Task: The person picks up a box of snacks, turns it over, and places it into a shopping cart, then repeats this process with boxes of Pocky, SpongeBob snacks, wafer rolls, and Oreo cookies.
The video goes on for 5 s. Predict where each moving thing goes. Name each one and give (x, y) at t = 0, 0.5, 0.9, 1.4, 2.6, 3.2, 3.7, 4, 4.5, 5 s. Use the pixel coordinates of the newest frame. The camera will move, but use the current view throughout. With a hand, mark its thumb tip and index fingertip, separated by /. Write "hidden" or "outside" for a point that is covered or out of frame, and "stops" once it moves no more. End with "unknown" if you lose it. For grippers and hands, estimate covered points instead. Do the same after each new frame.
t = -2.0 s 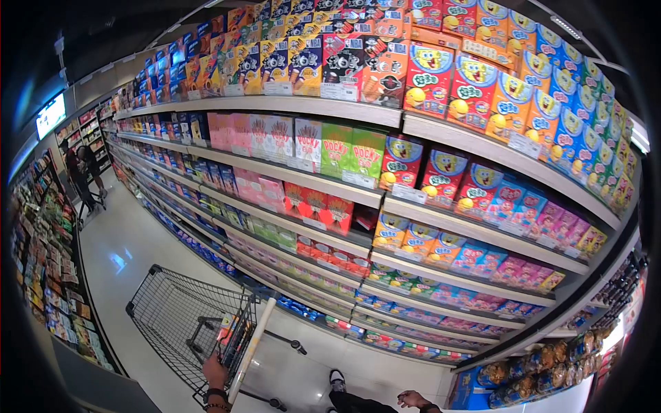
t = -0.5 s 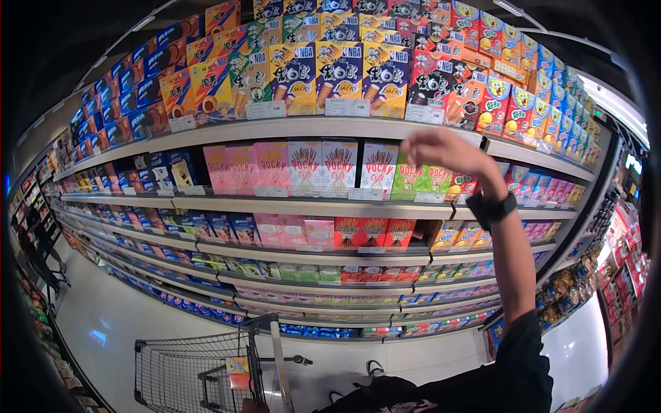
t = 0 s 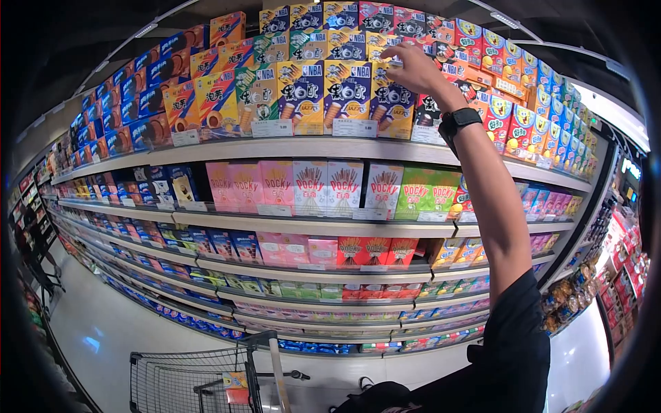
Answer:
wire shopping cart: (202, 385) (201, 383) (200, 381) (200, 381) (211, 400) stops
yellow and purple NBA snack box: (393, 98) (394, 94) (395, 91) (408, 104) (433, 305) (423, 296) (393, 311) (369, 327) (344, 341) (286, 349)

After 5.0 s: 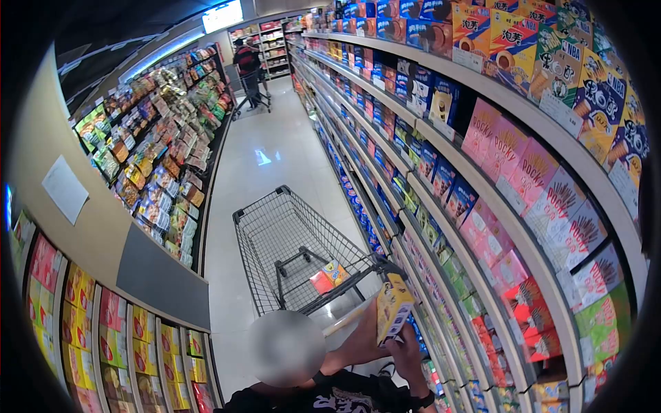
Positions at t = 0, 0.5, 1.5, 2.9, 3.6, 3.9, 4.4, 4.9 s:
yellow and purple NBA snack box: (393, 308) (390, 278) (334, 274) (329, 268) stops
green and tan NBA snack box: (556, 70) (556, 70) (556, 70) (556, 70) (558, 69) (557, 65) (515, 244) (446, 360)
left hand: (401, 344)/(383, 294) (387, 296)/(380, 285) (336, 285)/(338, 278) (533, 89)/(543, 71) (567, 69)/(568, 31) (560, 56)/(561, 26) (536, 222)/(550, 181) (455, 348)/(459, 324)
right hand: (389, 342)/(397, 321) (417, 328)/(413, 307) (410, 385)/(414, 384) (391, 412)/(391, 410) (393, 407)/(392, 407) (406, 402)/(405, 402) (444, 369)/(444, 363) (436, 387)/(443, 371)

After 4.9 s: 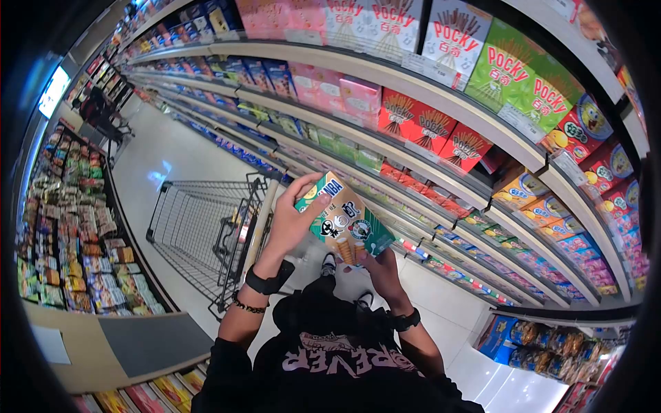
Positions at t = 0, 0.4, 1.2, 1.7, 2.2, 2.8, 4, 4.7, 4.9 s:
wire shopping cart: (210, 235) (210, 235) (210, 235) (210, 235) (210, 235) (210, 235) (202, 226) (168, 199) (166, 191)
green and tan NBA snack box: (346, 220) (299, 211) (221, 223) (247, 218) (252, 220) (215, 186) stops
left hand: (328, 199)/(320, 175) (280, 233)/(276, 212) (221, 222)/(223, 226) (249, 217)/(249, 224) (255, 225)/(253, 229) (227, 233)/(234, 232) (217, 254)/(215, 247) (178, 234)/(175, 226) (172, 222)/(172, 223)
right hand: (357, 252)/(358, 233) (315, 238)/(314, 229) (266, 227)/(265, 224) (300, 251)/(300, 246) (305, 260)/(308, 255) (366, 277)/(365, 277) (378, 292)/(378, 295) (322, 272)/(322, 272) (306, 243)/(304, 242)

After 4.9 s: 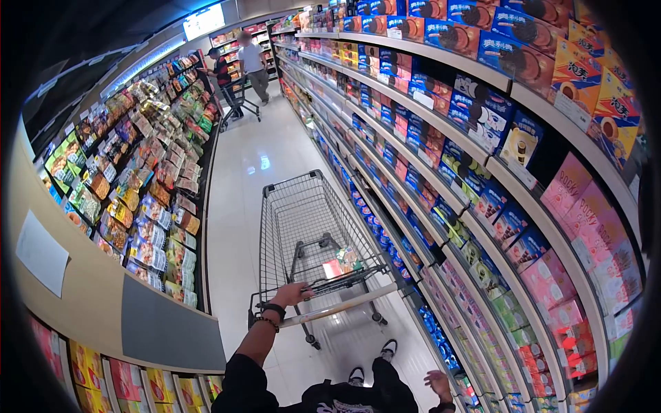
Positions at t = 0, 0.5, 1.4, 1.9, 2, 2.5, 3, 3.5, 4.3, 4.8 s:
wire shopping cart: (315, 246) (323, 238) (321, 219) stops
blue and pink wafer roll box: (490, 203) (490, 203) (494, 207) (465, 214) (452, 230) (451, 260) (464, 270) (370, 219) (333, 249) (334, 240)
left hand: (314, 294)/(308, 289) (318, 273)/(309, 270) (313, 255)/(306, 260) (349, 199)/(347, 197) (387, 197)/(392, 200) (433, 250)/(444, 262) (463, 283)/(465, 249) (362, 221)/(361, 219) (334, 251)/(334, 255) (325, 250)/(323, 251)
right hand: (428, 377)/(427, 374) (479, 285)/(477, 280) (487, 196)/(489, 193) (482, 211)/(498, 209) (475, 214)/(485, 212) (476, 244)/(491, 237) (443, 294)/(466, 274) (377, 258)/(387, 234) (393, 284)/(395, 282) (387, 303)/(390, 304)

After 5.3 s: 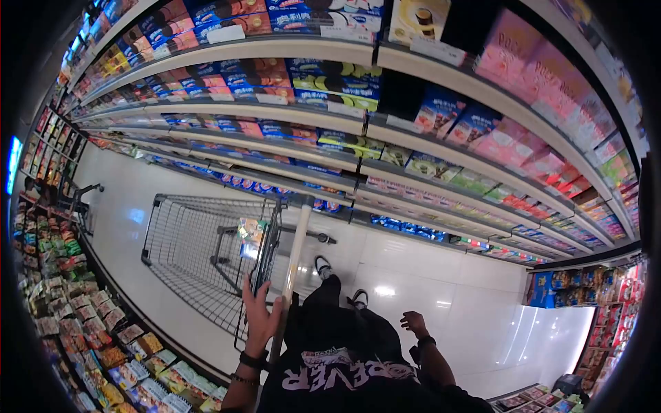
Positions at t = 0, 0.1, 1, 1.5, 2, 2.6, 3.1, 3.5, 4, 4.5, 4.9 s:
wire shopping cart: (222, 263) (225, 267) (212, 243) (198, 223) (175, 257) (157, 258) (145, 259) (147, 256) (148, 234) stops
left hand: (281, 300)/(267, 284) (291, 315)/(278, 296) (265, 310)/(258, 291) (222, 295)/(213, 276) (190, 321)/(181, 305) (171, 305)/(163, 297) (162, 296)/(156, 292) (163, 299)/(158, 293) (221, 227)/(226, 214) (267, 141)/(268, 115) (275, 125)/(276, 115)
right hand: (403, 315)/(401, 314) (399, 332)/(396, 332) (395, 350)/(394, 347) (364, 374)/(360, 375) (359, 387)/(355, 386) (339, 400)/(339, 400) (313, 334)/(312, 330) (307, 244)/(312, 229) (351, 163)/(360, 140) (364, 142)/(372, 136) (372, 136)/(378, 135)

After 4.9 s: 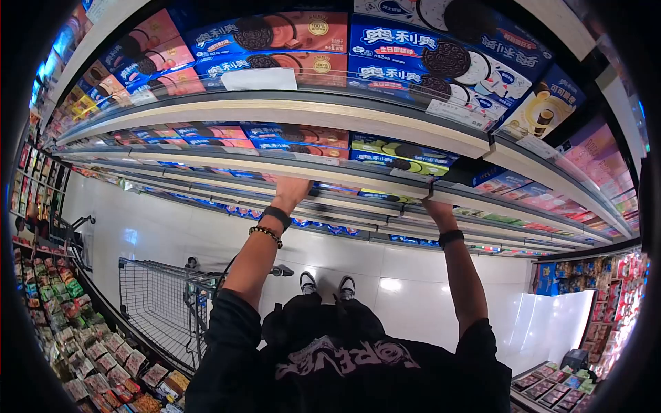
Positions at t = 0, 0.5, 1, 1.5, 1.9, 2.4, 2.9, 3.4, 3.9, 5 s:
blue and lime green Oreo cookie box: (390, 196) (393, 197) (397, 201) (404, 213) (452, 268) (447, 293) (443, 296) (441, 279) (365, 258) (154, 319)
blue and green wafer roll box: hidden hidden (456, 212) (450, 211) (447, 212) (446, 208) (451, 209) (435, 206) hidden hidden
left hand: (310, 179)/(310, 165) (308, 177)/(308, 164) (304, 179)/(306, 167) (336, 238)/(349, 215) (445, 215)/(454, 207) (453, 210)/(450, 194) (450, 201)/(445, 191) (428, 223)/(434, 197) (338, 276)/(323, 230) (173, 318)/(175, 311)
right hand: (421, 187)/(425, 183) (415, 205)/(429, 190) (416, 211)/(430, 197) (422, 226)/(432, 206) (458, 289)/(478, 272) (446, 315)/(467, 302) (441, 316)/(464, 304) (443, 303)/(461, 284) (391, 279)/(397, 246) (172, 328)/(156, 317)

